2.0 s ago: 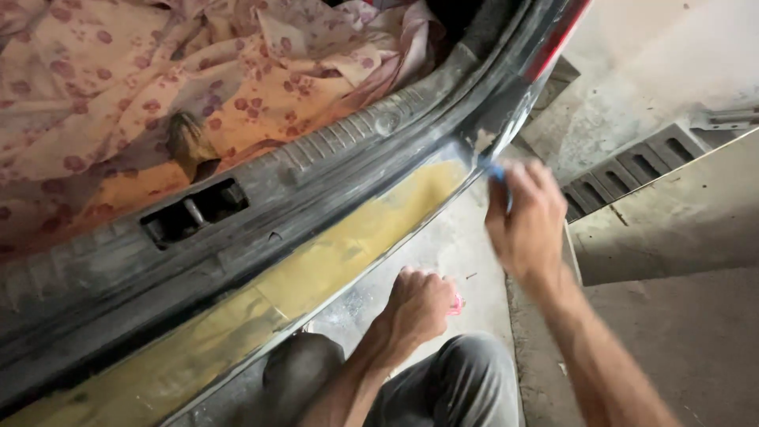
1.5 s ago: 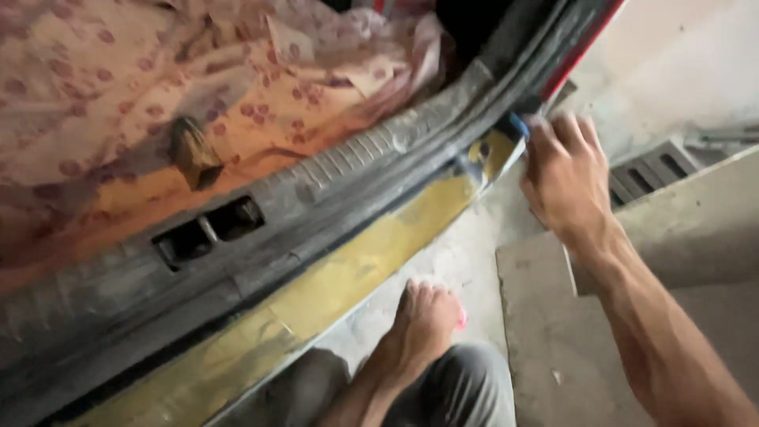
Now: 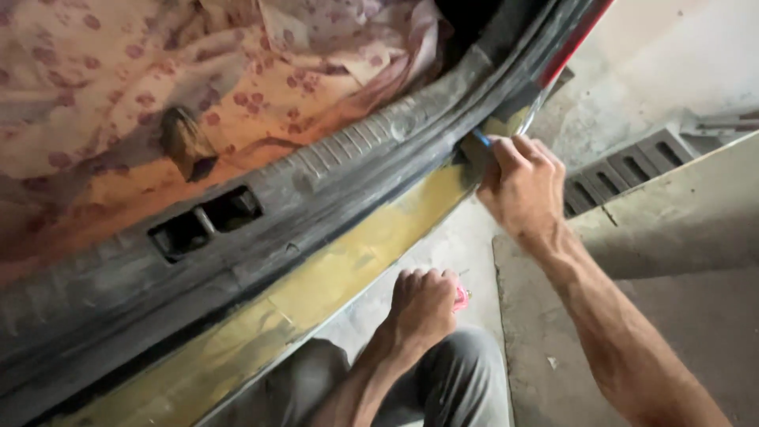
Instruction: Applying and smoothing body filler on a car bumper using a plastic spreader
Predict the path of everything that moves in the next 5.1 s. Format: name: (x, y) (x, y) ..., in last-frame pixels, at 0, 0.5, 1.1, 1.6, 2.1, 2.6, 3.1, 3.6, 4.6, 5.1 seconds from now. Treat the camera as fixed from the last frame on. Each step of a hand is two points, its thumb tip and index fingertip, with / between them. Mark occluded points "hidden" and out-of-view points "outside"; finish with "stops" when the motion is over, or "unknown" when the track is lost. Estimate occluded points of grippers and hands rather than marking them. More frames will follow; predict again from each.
blue plastic spreader: (484, 140) (473, 139) (417, 189) (382, 206) outside outside outside outside (518, 103) (534, 101)
pink filler tube: (459, 297) (453, 300) (449, 293) (437, 323) outside outside outside (20, 355) (92, 89) (92, 63)
left hand: (454, 292)/(448, 292) (445, 301)/(439, 296) (439, 290)/(438, 285) (428, 320)/(427, 320) outside outside outside (155, 370)/(55, 379) (152, 123)/(132, 102) (158, 111)/(112, 69)
right hand: (490, 160)/(483, 149) (479, 153)/(480, 156) (435, 208)/(435, 214) (409, 230)/(402, 226) outside outside outside outside (497, 130)/(488, 111) (545, 124)/(485, 110)

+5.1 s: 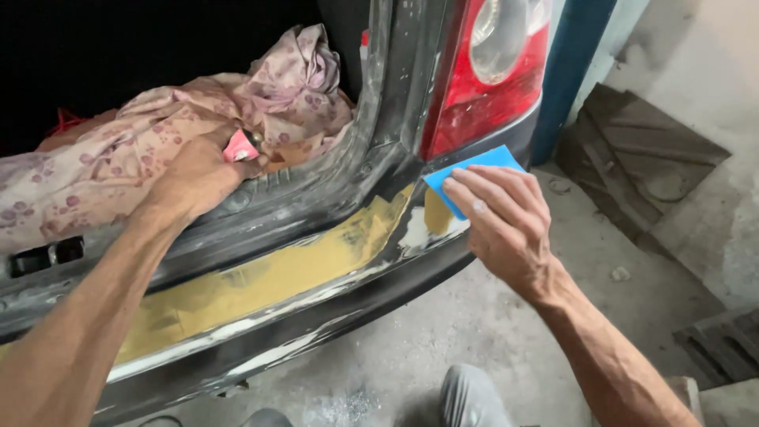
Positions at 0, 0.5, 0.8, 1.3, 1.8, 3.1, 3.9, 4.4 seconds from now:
blue plastic spreader: (472, 180) (468, 187) (459, 231) (436, 281) (419, 286) (466, 225) (484, 208) (487, 187)
pink filler tube: (242, 147) (253, 145) (258, 151) (263, 150) (259, 145) (210, 170) (191, 164) (201, 160)
left hand: (263, 174)/(251, 152) (262, 169)/(257, 146) (263, 173)/(263, 147) (271, 176)/(270, 150) (276, 171)/(260, 162) (232, 188)/(228, 163) (218, 183)/(208, 171) (225, 178)/(216, 163)
right hand: (479, 195)/(440, 184) (467, 194)/(445, 185) (466, 219)/(451, 209) (428, 288)/(425, 278) (405, 302)/(398, 290) (465, 231)/(460, 220) (483, 218)/(470, 207) (479, 192)/(475, 184)

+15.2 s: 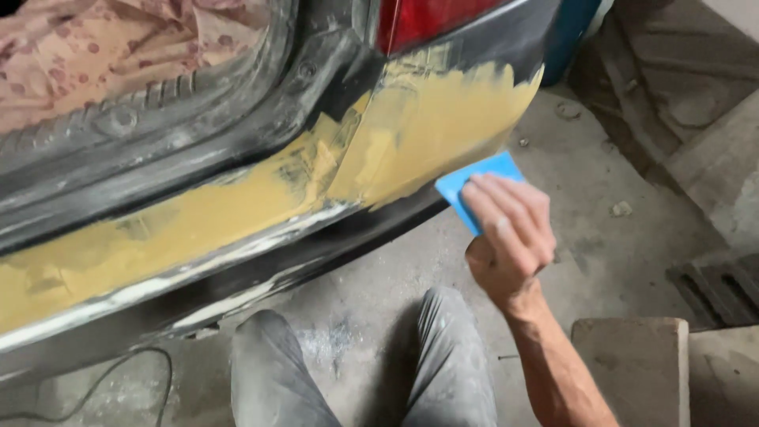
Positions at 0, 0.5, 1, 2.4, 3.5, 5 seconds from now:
blue plastic spreader: (478, 190) (523, 151) (452, 180) (405, 340) (354, 382) (415, 191)
pink filler tube: hidden hidden outside (334, 396) (280, 382) outside
right hand: (501, 218)/(458, 189) (545, 173)/(502, 145) (444, 201)/(431, 172) (408, 344)/(404, 340) (357, 379)/(350, 352) (417, 207)/(392, 197)

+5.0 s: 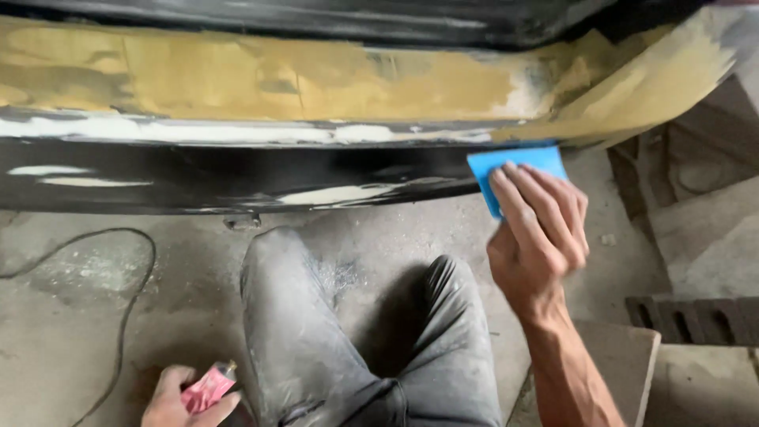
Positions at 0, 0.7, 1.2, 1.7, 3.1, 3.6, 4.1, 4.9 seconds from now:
blue plastic spreader: (515, 176) (514, 142) (487, 153) (481, 159) (476, 187) (495, 196) (490, 192) (463, 191)
pink filler tube: (208, 389) (271, 403) (276, 407) (276, 411) (284, 407) stops
left hand: (229, 403)/(193, 380) (259, 395)/(246, 405) (261, 399)/(253, 409) (263, 402)/(253, 414) (270, 406)/(258, 417) unknown
right hand: (509, 192)/(491, 177) (511, 152)/(494, 135) (479, 175)/(468, 150) (477, 178)/(459, 154) (479, 202)/(465, 184) (492, 209)/(485, 191) (490, 202)/(474, 189) (457, 202)/(440, 183)

